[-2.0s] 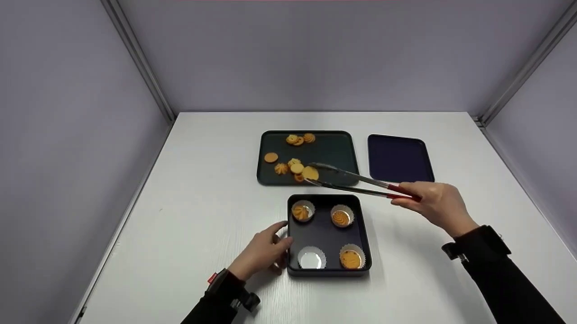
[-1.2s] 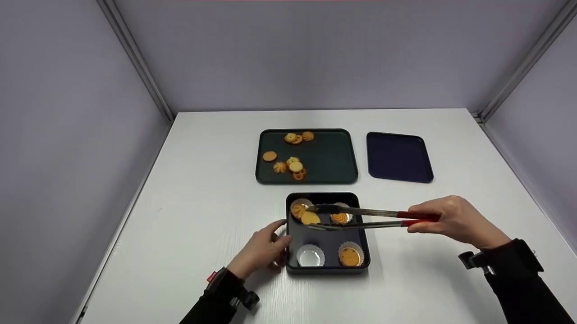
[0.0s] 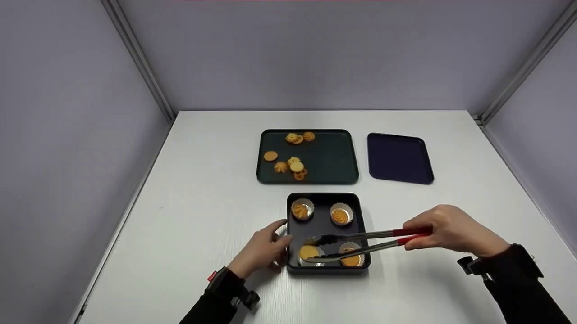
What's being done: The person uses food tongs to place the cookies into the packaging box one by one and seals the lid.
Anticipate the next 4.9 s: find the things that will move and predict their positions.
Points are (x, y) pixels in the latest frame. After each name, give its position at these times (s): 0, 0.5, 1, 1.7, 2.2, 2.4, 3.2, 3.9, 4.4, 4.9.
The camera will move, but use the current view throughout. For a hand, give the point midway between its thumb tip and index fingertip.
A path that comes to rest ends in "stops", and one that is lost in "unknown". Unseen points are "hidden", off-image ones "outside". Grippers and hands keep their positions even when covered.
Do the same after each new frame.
metal tongs with red handles: (375, 240) (374, 241) (374, 239) (383, 222) (396, 190) (407, 174) (446, 167) (458, 175) (459, 180) (457, 183)
right hand: (404, 244) (403, 244) (403, 241) (414, 228) (422, 203) (429, 194) (458, 190) (468, 203) (468, 208) (468, 213)

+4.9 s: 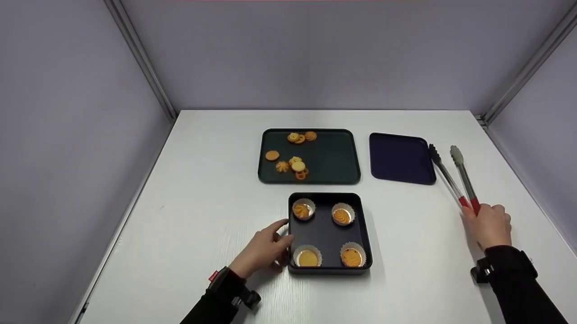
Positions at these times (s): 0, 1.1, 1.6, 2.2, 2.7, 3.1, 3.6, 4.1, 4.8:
dark blue square box lid: (402, 158) (402, 158) (402, 158) (402, 158) (403, 164) (403, 174) (403, 181) (399, 179) (403, 164)
right hand: (470, 213) (451, 188) (416, 189) (401, 189) (402, 193) (403, 203) (408, 203) (421, 181) (437, 162)

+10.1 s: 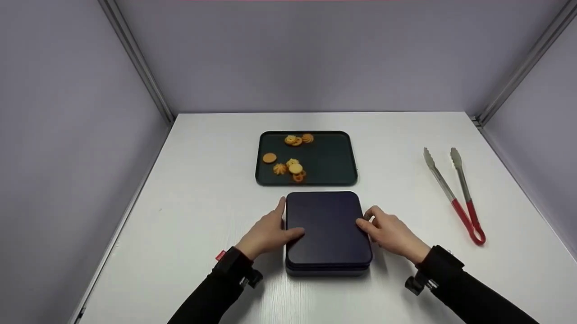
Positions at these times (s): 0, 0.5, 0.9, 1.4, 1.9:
left hand: (292, 213) (305, 253) (305, 259) (306, 263) (301, 260)
right hand: (360, 222) (351, 245) (347, 259) stops

